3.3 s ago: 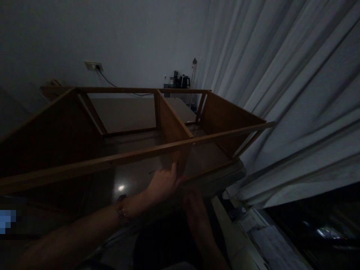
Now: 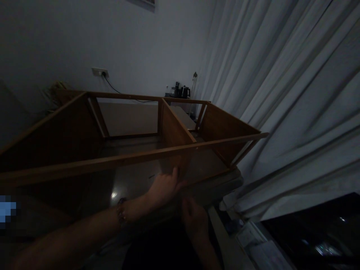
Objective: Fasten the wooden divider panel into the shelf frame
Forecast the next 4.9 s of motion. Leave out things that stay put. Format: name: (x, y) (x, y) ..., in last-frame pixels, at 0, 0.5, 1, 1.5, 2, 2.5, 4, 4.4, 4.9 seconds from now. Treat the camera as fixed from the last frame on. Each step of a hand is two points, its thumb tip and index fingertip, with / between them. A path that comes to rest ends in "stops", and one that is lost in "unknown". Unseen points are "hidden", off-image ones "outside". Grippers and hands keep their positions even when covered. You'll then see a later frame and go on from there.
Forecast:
right hand: (185, 200)/(182, 206) (187, 199)/(185, 203) (183, 197)/(180, 205) (188, 198)/(182, 208) (185, 199)/(179, 211) (184, 202)/(180, 212) (191, 200)/(184, 198) stops

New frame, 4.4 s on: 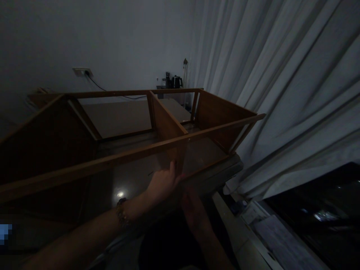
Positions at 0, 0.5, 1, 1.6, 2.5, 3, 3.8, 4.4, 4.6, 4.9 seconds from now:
right hand: (191, 191)/(187, 190) (183, 196)/(184, 188) (187, 194)/(188, 190) (190, 191)/(186, 197) (189, 192)/(184, 193) (186, 194)/(184, 189) (187, 197)/(188, 191) (188, 194)/(188, 192) (186, 197)/(186, 191) (190, 193)/(187, 193)

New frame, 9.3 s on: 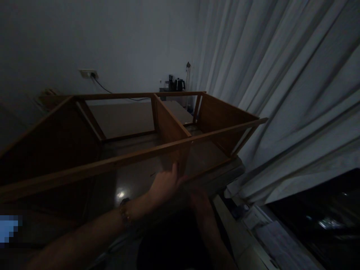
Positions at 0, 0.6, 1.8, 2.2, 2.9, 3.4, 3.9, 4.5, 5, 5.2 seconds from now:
right hand: (193, 195)/(193, 190) (193, 197)/(192, 191) (188, 205)/(183, 197) (190, 198)/(191, 194) (195, 196)/(195, 190) (193, 198)/(191, 196) (194, 196)/(191, 196) (186, 205)/(183, 197) (192, 201)/(189, 195) (194, 196)/(191, 197)

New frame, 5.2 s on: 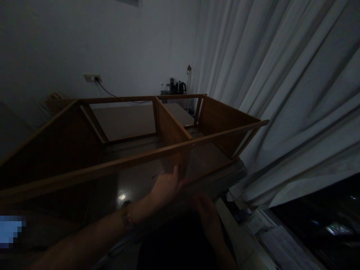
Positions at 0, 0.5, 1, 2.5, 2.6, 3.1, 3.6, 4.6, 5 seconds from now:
right hand: (195, 199)/(193, 200) (188, 202)/(188, 203) (189, 204)/(188, 207) (193, 202)/(193, 207) (194, 201)/(194, 205) (194, 200)/(193, 204) (195, 200)/(192, 203) (190, 200)/(186, 204) (187, 206)/(181, 205)

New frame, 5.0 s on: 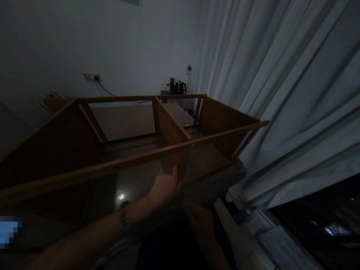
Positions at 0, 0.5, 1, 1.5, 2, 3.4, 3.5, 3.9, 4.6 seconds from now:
right hand: (185, 207)/(180, 206) (191, 200)/(186, 201) (187, 207)/(185, 202) (191, 202)/(188, 203) (188, 205)/(187, 209) (191, 202)/(189, 200) (189, 205)/(187, 204) (191, 201)/(186, 206) (190, 202)/(187, 202)

